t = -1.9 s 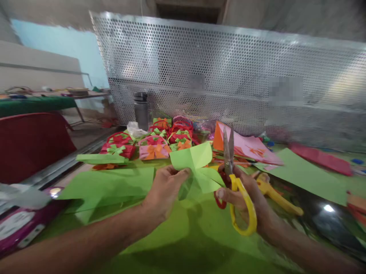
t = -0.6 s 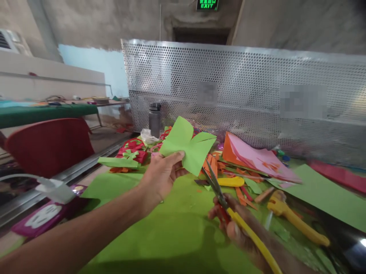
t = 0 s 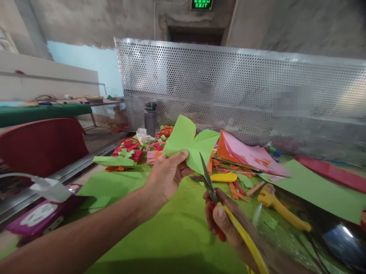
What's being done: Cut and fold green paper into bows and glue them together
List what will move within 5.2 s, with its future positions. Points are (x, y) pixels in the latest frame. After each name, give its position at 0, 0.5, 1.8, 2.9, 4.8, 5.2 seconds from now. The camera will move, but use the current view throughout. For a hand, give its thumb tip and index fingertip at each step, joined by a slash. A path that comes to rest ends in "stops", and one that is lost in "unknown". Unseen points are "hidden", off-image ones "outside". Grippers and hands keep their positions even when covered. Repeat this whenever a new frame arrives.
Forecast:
green four-petal paper cutout: (191, 145) (190, 146) (189, 147) (191, 152) (179, 143) (185, 160)
scissors with yellow and red handles: (219, 207) (216, 205) (216, 205) (216, 206) (221, 204) (229, 195)
left hand: (188, 153)/(190, 146) (189, 153)/(190, 150) (189, 154)/(187, 154) (192, 158)/(192, 154) (178, 149)/(178, 141) (182, 165)/(183, 161)
right hand: (213, 207)/(205, 202) (208, 208)/(204, 202) (207, 206)/(206, 209) (209, 207)/(209, 211) (221, 208)/(212, 207) (218, 200)/(219, 195)

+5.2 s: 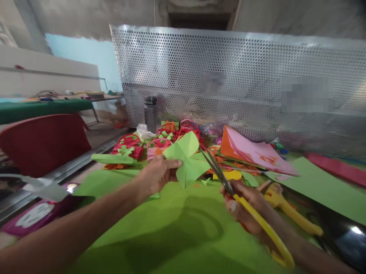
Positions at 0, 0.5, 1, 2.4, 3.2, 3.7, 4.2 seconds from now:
green four-petal paper cutout: (186, 159) (184, 167) (175, 151) (188, 166) stops
scissors with yellow and red handles: (235, 198) (232, 197) (230, 198) (227, 210) stops
left hand: (184, 163)/(185, 159) (181, 172)/(179, 168) (172, 157)/(173, 150) (183, 173)/(186, 165) stops
right hand: (223, 204)/(223, 197) (223, 199)/(219, 190) (224, 213)/(219, 199) (216, 215)/(218, 213) (214, 214)/(217, 214) (213, 218)/(220, 218) (215, 220)/(220, 219)

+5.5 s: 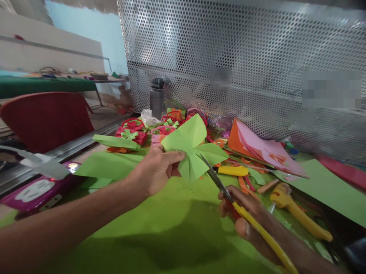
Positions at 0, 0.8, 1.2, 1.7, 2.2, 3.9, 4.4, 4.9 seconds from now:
green four-petal paper cutout: (192, 150) (191, 151) (193, 154) (193, 153) (195, 155) (196, 158) (196, 160) (197, 162)
scissors with yellow and red handles: (233, 205) (233, 204) (234, 207) (234, 207) (235, 206) (231, 210) stops
left hand: (190, 155)/(189, 151) (190, 156)/(192, 147) (195, 160)/(195, 153) (192, 159)/(195, 154) (194, 161)/(197, 154) (194, 164)/(195, 163) (196, 166)/(197, 162) (198, 168)/(196, 167)
right hand: (242, 226)/(224, 211) (240, 222)/(221, 206) (238, 220)/(222, 211) (237, 219)/(227, 215) (237, 218)/(225, 213) (234, 226)/(224, 214) (238, 239)/(223, 216) (230, 223)/(223, 218)

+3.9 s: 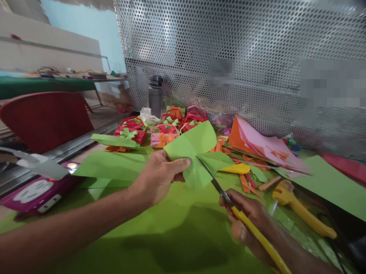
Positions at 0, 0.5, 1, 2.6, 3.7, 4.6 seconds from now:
green four-petal paper cutout: (196, 156) (196, 158) (197, 160) (187, 141) (198, 160) (199, 166)
left hand: (194, 163)/(195, 161) (196, 165)/(197, 161) (198, 167)/(196, 165) (183, 145)/(180, 137) (198, 166)/(193, 164) (201, 174)/(194, 174)
right hand: (236, 226)/(225, 213) (240, 239)/(224, 215) (231, 223)/(224, 217) unknown

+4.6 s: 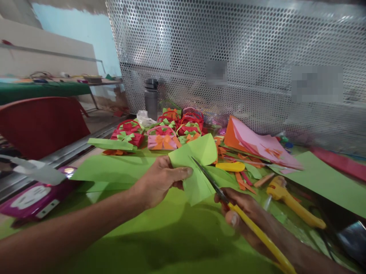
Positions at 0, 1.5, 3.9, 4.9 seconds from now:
green four-petal paper cutout: (194, 165) (195, 167) (205, 177) (206, 184)
scissors with yellow and red handles: (229, 205) (228, 206) (216, 218) (216, 218)
left hand: (196, 173)/(190, 174) (196, 173)/(190, 175) (206, 181)/(206, 176) (210, 184)/(208, 179)

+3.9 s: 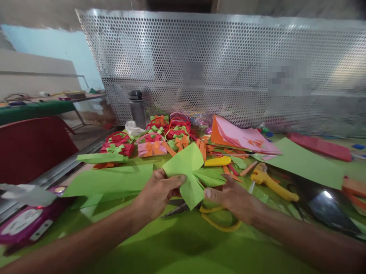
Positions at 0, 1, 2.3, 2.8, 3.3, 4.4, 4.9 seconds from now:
green four-petal paper cutout: (190, 174) (193, 180) (190, 180) (196, 186) (182, 195) (194, 189) (203, 187)
left hand: (190, 177)/(191, 173) (195, 179)/(194, 175) (190, 178)/(188, 178) (191, 188)/(190, 190) (187, 189)/(190, 189) (185, 189)/(187, 189) (197, 200)/(203, 195)

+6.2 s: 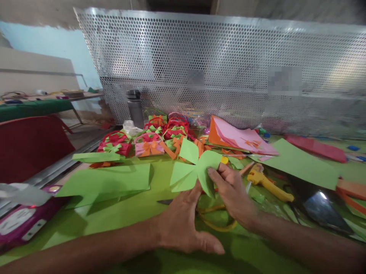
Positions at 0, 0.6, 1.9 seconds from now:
green four-petal paper cutout: (196, 167) (190, 172) (168, 157)
left hand: (220, 244)/(213, 182) (194, 173)/(195, 173) (167, 158)/(167, 154)
right hand: (208, 166)/(203, 168) (202, 176)/(200, 179) (211, 212)/(201, 195)

